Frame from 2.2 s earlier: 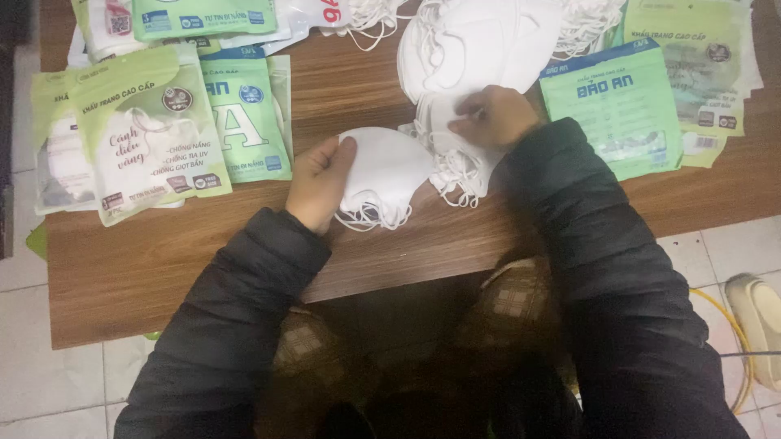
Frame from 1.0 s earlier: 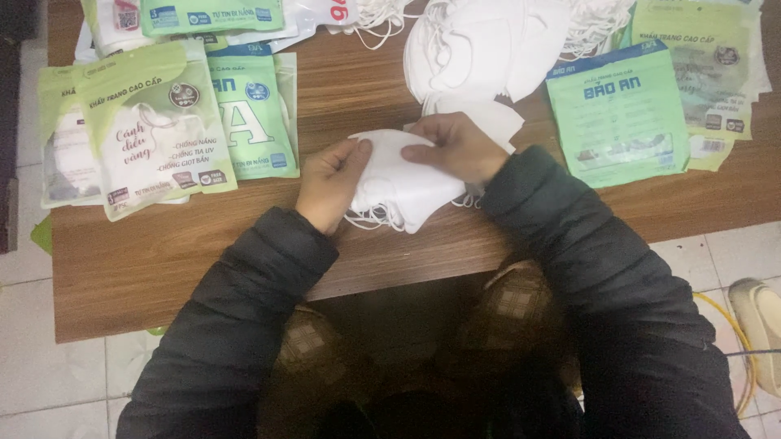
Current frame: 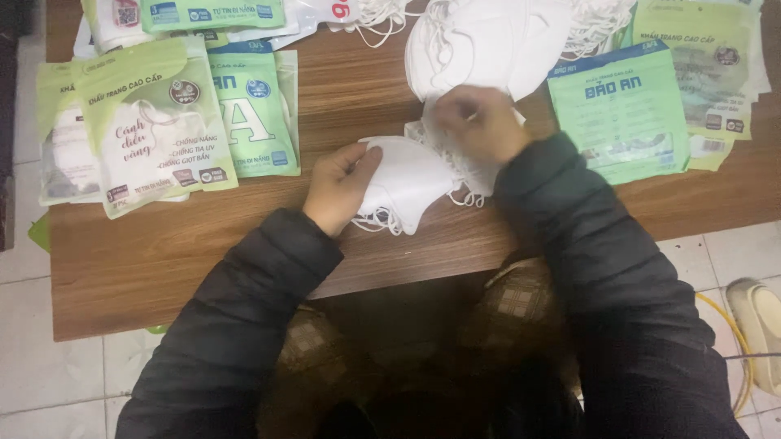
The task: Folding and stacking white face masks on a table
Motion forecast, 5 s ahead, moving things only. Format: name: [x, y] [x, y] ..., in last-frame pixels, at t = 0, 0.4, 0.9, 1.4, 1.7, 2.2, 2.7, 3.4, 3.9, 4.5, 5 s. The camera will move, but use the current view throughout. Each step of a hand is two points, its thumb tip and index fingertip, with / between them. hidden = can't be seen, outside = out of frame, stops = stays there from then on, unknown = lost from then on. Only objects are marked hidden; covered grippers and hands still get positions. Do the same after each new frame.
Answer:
stack of folded white face masks: [398, 183] [398, 182] [390, 181] [388, 181] [395, 179] [394, 175] [394, 174] [392, 174] [380, 173] [395, 179] [387, 170]
white face mask: hidden [468, 137] [469, 132] [409, 169] [402, 173] [397, 170] [398, 169] [395, 169] hidden hidden hidden
white face mask: hidden hidden hidden hidden hidden hidden [466, 136] [466, 131] [440, 134] [404, 174] [392, 164]
left hand: [381, 151]/[390, 149] [380, 150]/[390, 150] [373, 153]/[378, 146] [369, 141]/[379, 137] [377, 143]/[386, 137] [374, 143]/[383, 138] [370, 141]/[379, 135] [364, 141]/[377, 138] [358, 138]/[370, 135] [378, 143]/[386, 139] [359, 133]/[370, 132]
right hand: [430, 126]/[426, 115] [461, 132]/[473, 93] [478, 93]/[486, 95] [408, 139]/[409, 126] [402, 143]/[405, 134] [457, 113]/[461, 97] [453, 130]/[473, 95] [454, 125]/[484, 85] [451, 97]/[451, 102] [404, 144]/[401, 137] [458, 131]/[470, 91]

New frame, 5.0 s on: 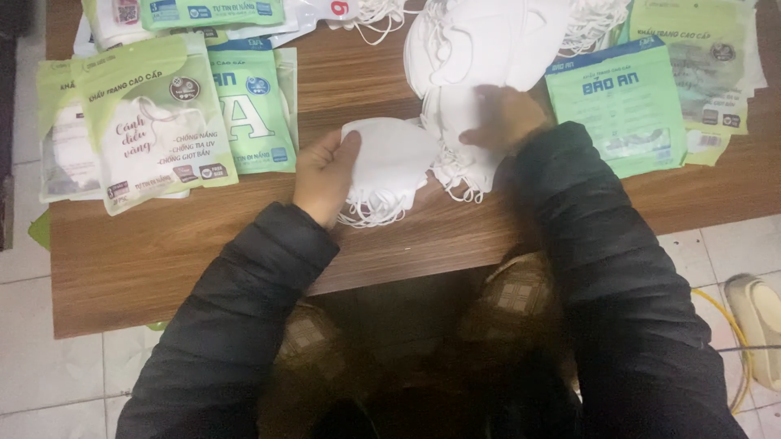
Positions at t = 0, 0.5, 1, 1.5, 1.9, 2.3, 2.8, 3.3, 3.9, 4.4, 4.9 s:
white face mask: hidden [465, 133] [469, 123] [411, 156] [399, 167] [392, 163] [390, 162] [390, 163] [388, 161] hidden hidden
white face mask: hidden hidden hidden hidden hidden hidden [465, 133] [465, 134] [465, 126] [418, 150] [399, 168]
left hand: [357, 131]/[369, 130] [357, 132]/[367, 130] [355, 135]/[369, 130] [363, 135]/[372, 131] [372, 139]/[379, 133] [360, 135]/[369, 128] [359, 136]/[367, 129] [358, 136]/[364, 130] [353, 136]/[363, 126] [360, 137]/[367, 129] [371, 140]/[375, 131]
right hand: [455, 130]/[468, 90] [456, 135]/[478, 89] [470, 97]/[476, 89] [405, 146]/[405, 134] [394, 162]/[396, 145] [439, 108]/[437, 104] [460, 132]/[479, 94] [465, 133]/[479, 97] [479, 93]/[486, 89] [427, 122]/[427, 112] [404, 144]/[404, 134]

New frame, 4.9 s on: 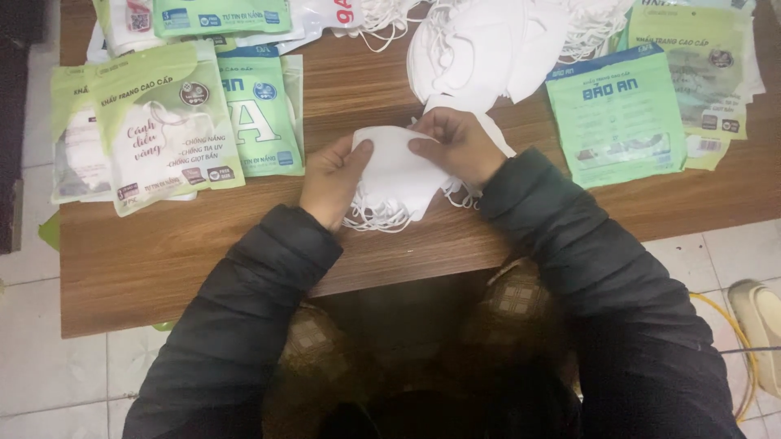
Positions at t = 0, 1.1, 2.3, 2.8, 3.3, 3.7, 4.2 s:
stack of folded white face masks: [394, 176] [332, 117] [383, 151] [365, 149] [419, 169] [433, 146] [404, 128]
white face mask: [402, 171] [335, 109] [384, 144] hidden hidden hidden hidden
white face mask: hidden hidden [450, 135] [445, 113] [427, 168] [438, 141] hidden
left hand: [374, 143]/[378, 135] [278, 109]/[286, 99] [362, 151]/[359, 130] [366, 134]/[356, 134] [416, 146]/[412, 147] [413, 123]/[405, 127] [372, 110]/[371, 116]
right hand: [406, 148]/[406, 138] [375, 180]/[378, 161] [463, 125]/[459, 103] [458, 98]/[465, 82] [435, 141]/[433, 129] [475, 135]/[499, 95] [456, 142]/[480, 97]

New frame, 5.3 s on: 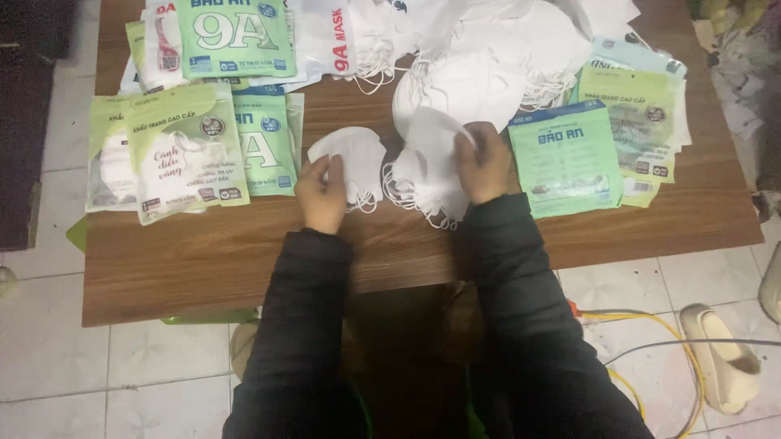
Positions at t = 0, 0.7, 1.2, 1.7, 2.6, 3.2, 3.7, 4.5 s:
stack of folded white face masks: [351, 162] [383, 184] [378, 183] [350, 165] [348, 166] [351, 166] [352, 167] [386, 195]
white face mask: [436, 149] [391, 183] [385, 180] [355, 162] [352, 164] [354, 164] [355, 165] hidden
white face mask: hidden hidden hidden [424, 166] [426, 165] [422, 167] [423, 166] [393, 196]
left hand: [336, 159]/[339, 159] [362, 171]/[367, 169] [364, 172]/[367, 173] [326, 159]/[333, 157] [324, 157]/[332, 157] [329, 157]/[337, 158] [328, 156]/[336, 156] [364, 177]/[371, 178]
right hand: [461, 136]/[463, 129] [407, 168]/[410, 164] [415, 155]/[411, 151] [428, 175]/[441, 147] [444, 151]/[447, 137] [431, 168]/[443, 148] [436, 158]/[444, 147] [402, 178]/[407, 170]

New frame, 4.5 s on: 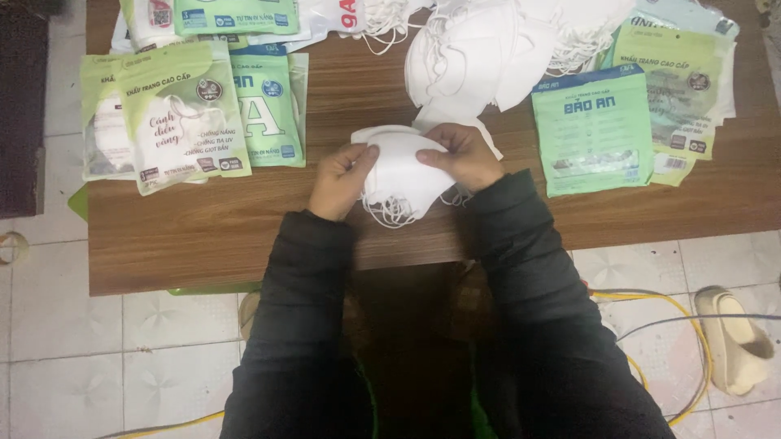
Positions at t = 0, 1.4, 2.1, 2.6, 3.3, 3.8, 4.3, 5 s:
stack of folded white face masks: [399, 171] [360, 142] [398, 169] [402, 173] [355, 136] [359, 142] [394, 163] [372, 145]
white face mask: [406, 172] [365, 140] hidden hidden hidden hidden hidden hidden
white face mask: hidden [440, 137] [405, 170] [405, 174] [360, 133] hidden hidden hidden
white face mask: hidden hidden hidden hidden [438, 141] [424, 148] [399, 163] [376, 144]
left hand: [376, 151]/[383, 152] [341, 131]/[346, 130] [374, 147]/[378, 148] [394, 161]/[388, 154] [334, 130]/[335, 123] [346, 131]/[346, 126] [377, 144]/[376, 142] [356, 136]/[355, 133]
right hand: [416, 153]/[422, 144] [465, 112]/[462, 108] [421, 142]/[424, 135] [417, 145]/[418, 137] [444, 146]/[460, 116] [437, 123]/[442, 117] [417, 141]/[422, 136] [453, 145]/[476, 110]

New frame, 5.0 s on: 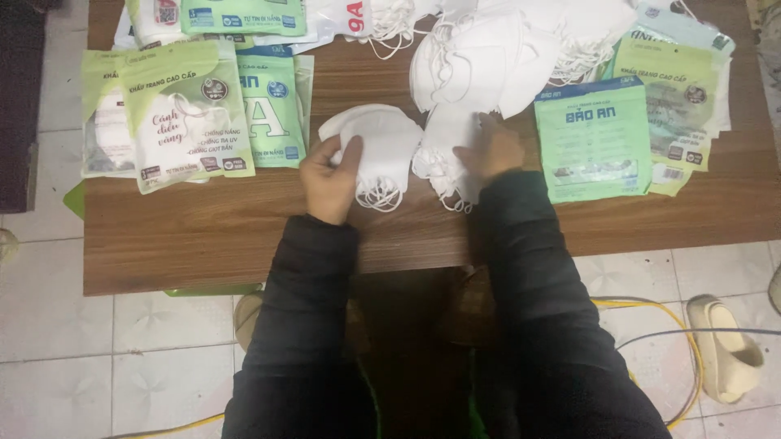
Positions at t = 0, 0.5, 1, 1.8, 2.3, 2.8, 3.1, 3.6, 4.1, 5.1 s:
stack of folded white face masks: [376, 149] [372, 149] [398, 158] [437, 156] [440, 158] [438, 158] [436, 166] [432, 179] [491, 88] [477, 104]
small pile of white face masks: [451, 155] [451, 155] [451, 155] [451, 155] [451, 155] [456, 178] [454, 186] [451, 198] [495, 102] [471, 121]
white face mask: [453, 144] [454, 133] [449, 142] [448, 133] [377, 140] [372, 138] [373, 139] [373, 138] [376, 139] [385, 147]
left hand: [363, 140]/[361, 136] [357, 138]/[357, 137] [392, 141]/[402, 135] [429, 112]/[424, 101] [349, 126]/[353, 112] [345, 122]/[358, 115] [339, 122]/[355, 118] [342, 121]/[354, 113] [341, 122]/[355, 118] [358, 126]/[368, 123]
right hand: [456, 151]/[479, 117] [486, 115]/[488, 111] [479, 119]/[482, 114] [493, 119]/[492, 108] [442, 141]/[467, 119] [442, 148]/[470, 132] [442, 149]/[461, 131] [425, 173]/[442, 137] [499, 114]/[544, 63] [492, 105]/[495, 96]

